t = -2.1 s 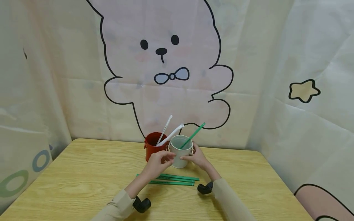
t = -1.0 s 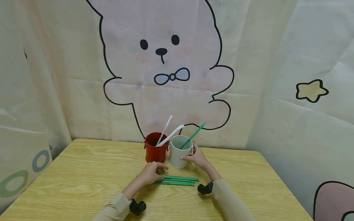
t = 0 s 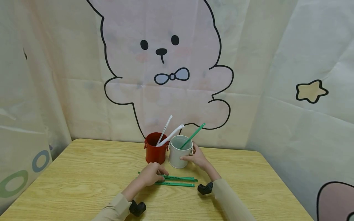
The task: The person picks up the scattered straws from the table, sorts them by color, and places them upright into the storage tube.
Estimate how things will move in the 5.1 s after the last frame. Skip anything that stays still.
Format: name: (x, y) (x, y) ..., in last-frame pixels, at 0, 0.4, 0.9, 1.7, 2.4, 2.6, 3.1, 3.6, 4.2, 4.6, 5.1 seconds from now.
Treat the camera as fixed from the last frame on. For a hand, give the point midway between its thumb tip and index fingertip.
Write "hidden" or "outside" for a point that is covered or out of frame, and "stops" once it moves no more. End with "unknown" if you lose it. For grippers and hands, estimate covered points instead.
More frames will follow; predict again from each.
green wrapped straw: (168, 177) (168, 174) (170, 165) (178, 148) (183, 135) (186, 131) (190, 121) (191, 128) (192, 138) (190, 141) (190, 141)
left hand: (168, 178) (167, 175) (169, 166) (177, 150) (184, 138) (186, 134) (189, 128) (190, 133) (190, 141) (190, 143) (187, 151)

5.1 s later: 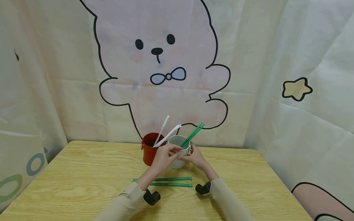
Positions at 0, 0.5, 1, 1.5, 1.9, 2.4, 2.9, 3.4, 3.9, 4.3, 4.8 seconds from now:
green wrapped straw: (163, 179) (163, 179) (163, 179) (163, 179) (163, 181) (162, 182) (163, 179) (165, 171) (168, 163) (173, 154) (176, 144)
left hand: (183, 152) (177, 163) (173, 177) (171, 185) (171, 183) (171, 185) (171, 181) (173, 171) (175, 161) (177, 154) (179, 143)

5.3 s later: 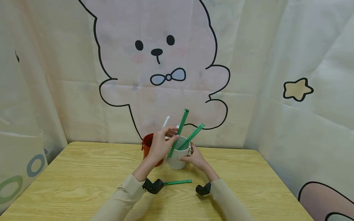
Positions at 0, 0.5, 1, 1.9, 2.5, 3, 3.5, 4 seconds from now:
green wrapped straw: (179, 133) (180, 126) (181, 131) (183, 140) (186, 141) stops
left hand: (181, 133) (182, 127) (184, 130) (185, 140) (184, 143) (181, 155) (179, 174) (174, 183)

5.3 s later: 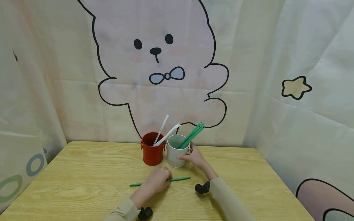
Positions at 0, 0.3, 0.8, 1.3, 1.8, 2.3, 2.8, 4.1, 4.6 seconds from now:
green wrapped straw: (160, 181) (159, 180) (159, 173) (163, 167) (167, 158) (172, 148) (175, 138) (168, 128) (172, 132)
left hand: (172, 182) (170, 181) (170, 173) (171, 165) (174, 156) (176, 145) (178, 136) (173, 128) (176, 133)

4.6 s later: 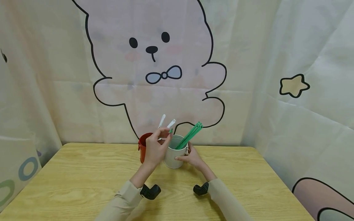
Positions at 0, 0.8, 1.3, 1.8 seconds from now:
green wrapped straw: (169, 133) (173, 130) (175, 131) (183, 140)
left hand: (173, 134) (176, 132) (177, 134) (181, 139)

